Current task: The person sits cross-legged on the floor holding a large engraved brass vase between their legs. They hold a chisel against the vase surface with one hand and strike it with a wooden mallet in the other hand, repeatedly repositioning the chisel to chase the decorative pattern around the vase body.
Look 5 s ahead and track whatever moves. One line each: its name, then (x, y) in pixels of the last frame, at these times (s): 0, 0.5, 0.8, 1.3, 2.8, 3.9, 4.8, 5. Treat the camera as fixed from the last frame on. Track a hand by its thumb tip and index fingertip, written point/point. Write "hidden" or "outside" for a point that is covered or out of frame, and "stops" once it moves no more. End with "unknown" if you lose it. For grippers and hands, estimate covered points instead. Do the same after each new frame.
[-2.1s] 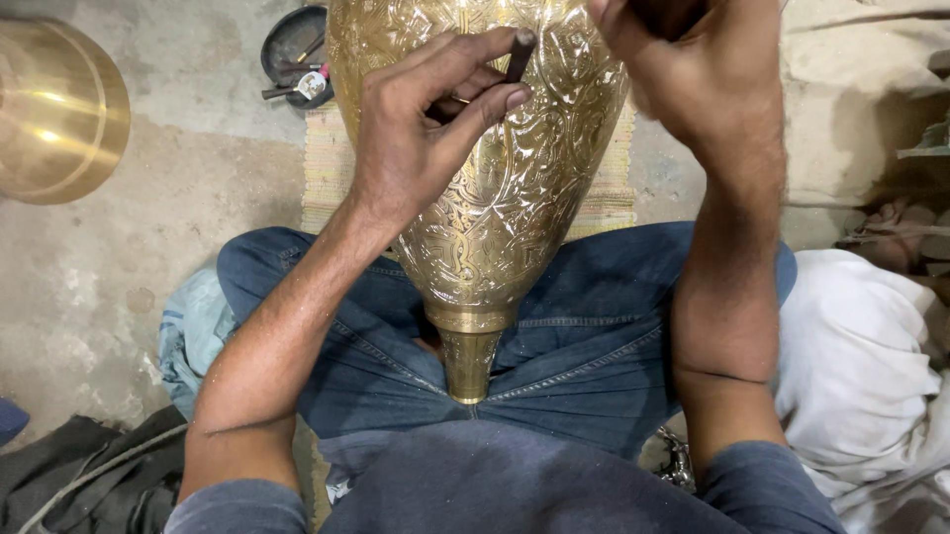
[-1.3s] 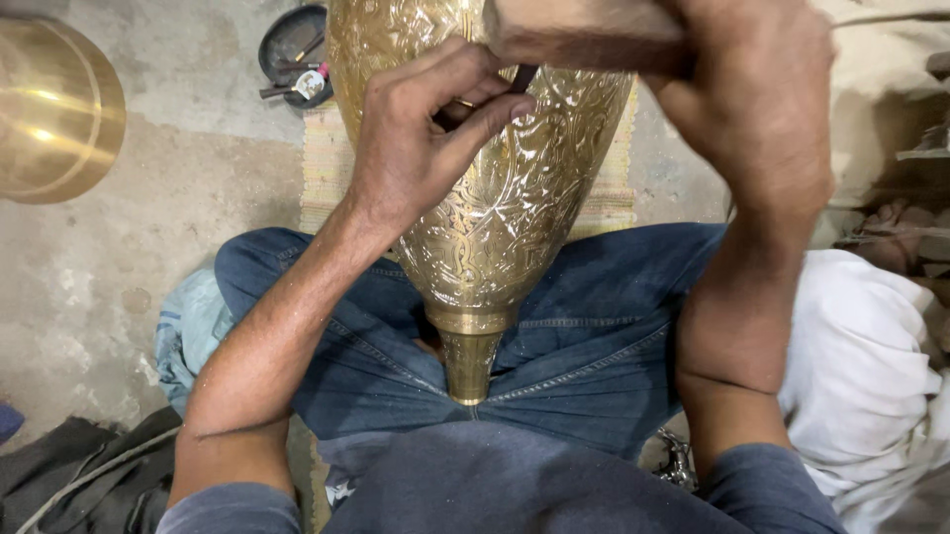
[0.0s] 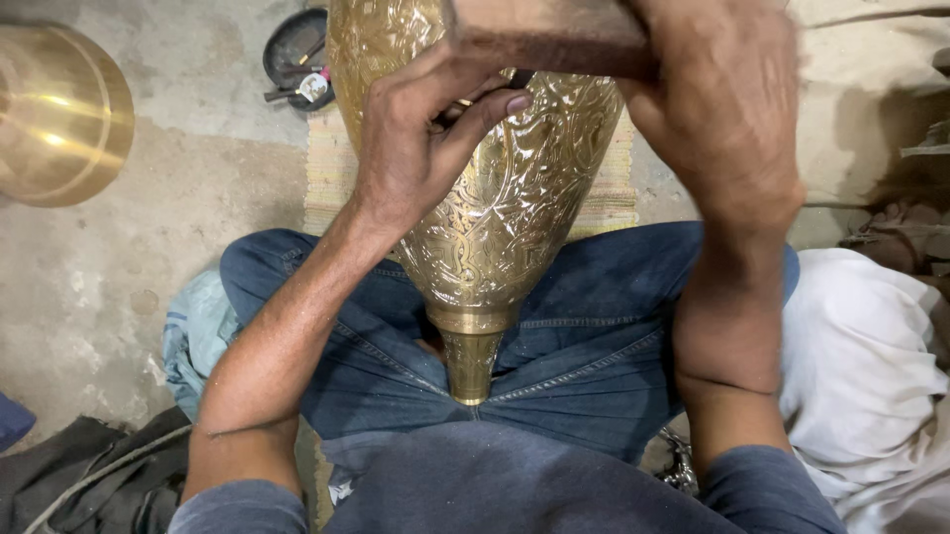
small dark metal chisel: (520, 80) (526, 61) (531, 57) (535, 63) (545, 57) (551, 65) (357, 36) (381, 115)
wooden stick mallet: (601, 37) (631, 22) (644, 17) (691, 50) (665, 48) (707, 39) (626, 312) (589, 367)
left hand: (516, 98)/(509, 67) (520, 90)/(528, 39) (518, 98)/(533, 47) (520, 97)/(536, 47) (525, 91)/(541, 45) (533, 97)/(547, 56) (395, 62)/(365, 5) (400, 130)/(375, 88)
right hand: (623, 28)/(657, 38) (634, 44)/outside (671, 48)/outside (701, 27)/(738, 9) (643, 40)/(670, 23) (628, 60)/(656, 19) (614, 316)/(640, 270) (528, 423)/(505, 362)

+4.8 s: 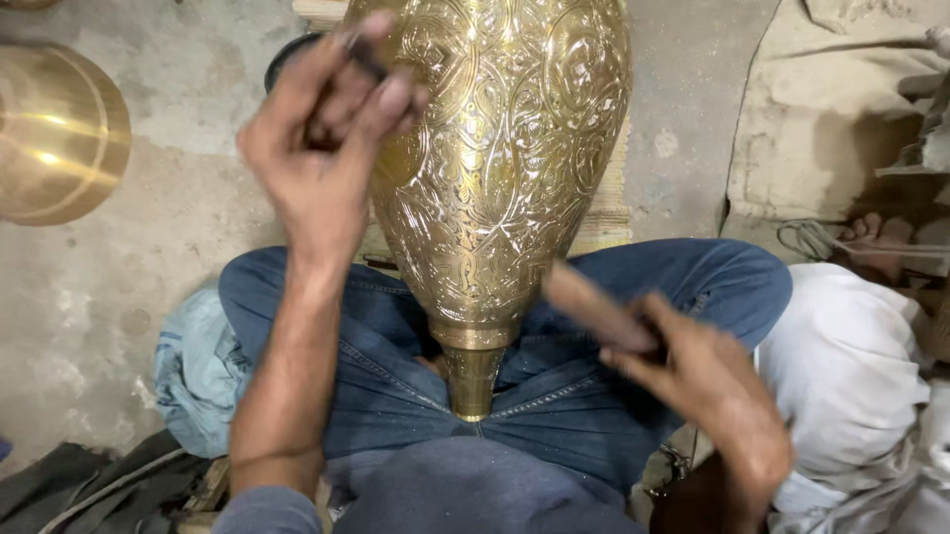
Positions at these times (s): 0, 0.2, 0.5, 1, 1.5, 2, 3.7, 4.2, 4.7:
small dark metal chisel: (368, 62) (388, 137) (404, 207) (411, 222) (433, 194) (446, 146) (473, 181) (483, 193) (479, 189)
wooden stick mallet: (623, 326) (593, 381) (605, 408) (605, 408) (605, 408) (586, 391) (590, 99) (585, 109) (609, 96)
left hand: (404, 86)/(376, 34) (406, 151)/(383, 111) (416, 218)/(395, 182) (426, 235)/(406, 199) (444, 210)/(422, 171) (457, 168)/(435, 132) (489, 191)/(468, 160) (492, 200)/(472, 186) (494, 206)/(472, 184)
right hand: (612, 331)/(636, 285) (535, 438)/(511, 377) (494, 514)/(448, 442) (518, 492)/(491, 412) (547, 466)/(532, 390) (587, 425)/(598, 369) (606, 112)/(609, 71) (640, 108)/(636, 69) (637, 119)/(638, 69)

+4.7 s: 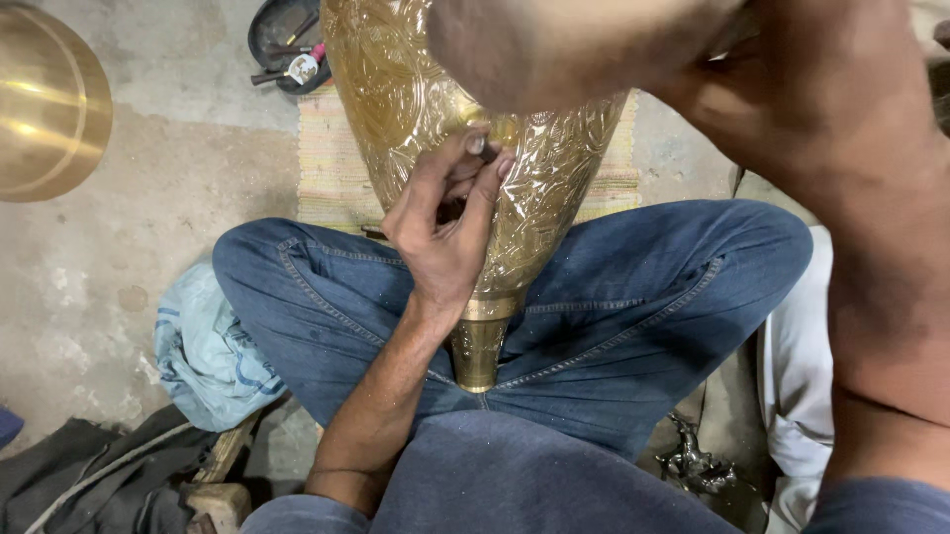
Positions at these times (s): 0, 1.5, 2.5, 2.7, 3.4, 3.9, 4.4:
wooden stick mallet: (623, 37) (648, 95) (653, 98) (660, 95) (665, 105) (666, 112) (640, 113)
left hand: (496, 168)/(472, 144) (499, 167)/(485, 139) (500, 169)/(490, 141) (504, 173)/(491, 139) (504, 177)/(497, 142) (508, 177)/(498, 148) (506, 179)/(500, 149)
right hand: (654, 63)/(658, 3) (683, 89)/(688, 60) (688, 100)/(699, 87) (703, 89)/(694, 73) (675, 95)/(683, 82) (670, 105)/(684, 89) (654, 117)/(671, 96)

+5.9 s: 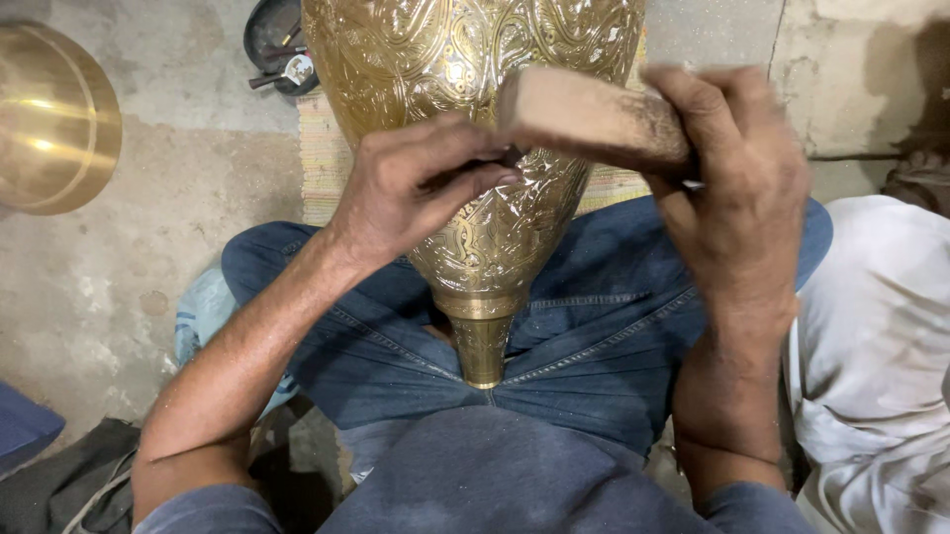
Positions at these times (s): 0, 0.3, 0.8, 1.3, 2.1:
small dark metal chisel: (509, 154) (516, 151) (521, 144) (525, 141) (518, 151)
wooden stick mallet: (631, 129) (794, 88) (791, 78) (799, 85) (642, 145)
left hand: (499, 177)/(506, 144) (502, 181)/(513, 139) (506, 178)/(517, 133) (509, 174)/(520, 127) (515, 178)/(533, 129)
right hand: (654, 143)/(673, 79) (650, 101)/(688, 82) (649, 133)/(669, 128) (653, 145)/(677, 150) (651, 150)/(684, 133)

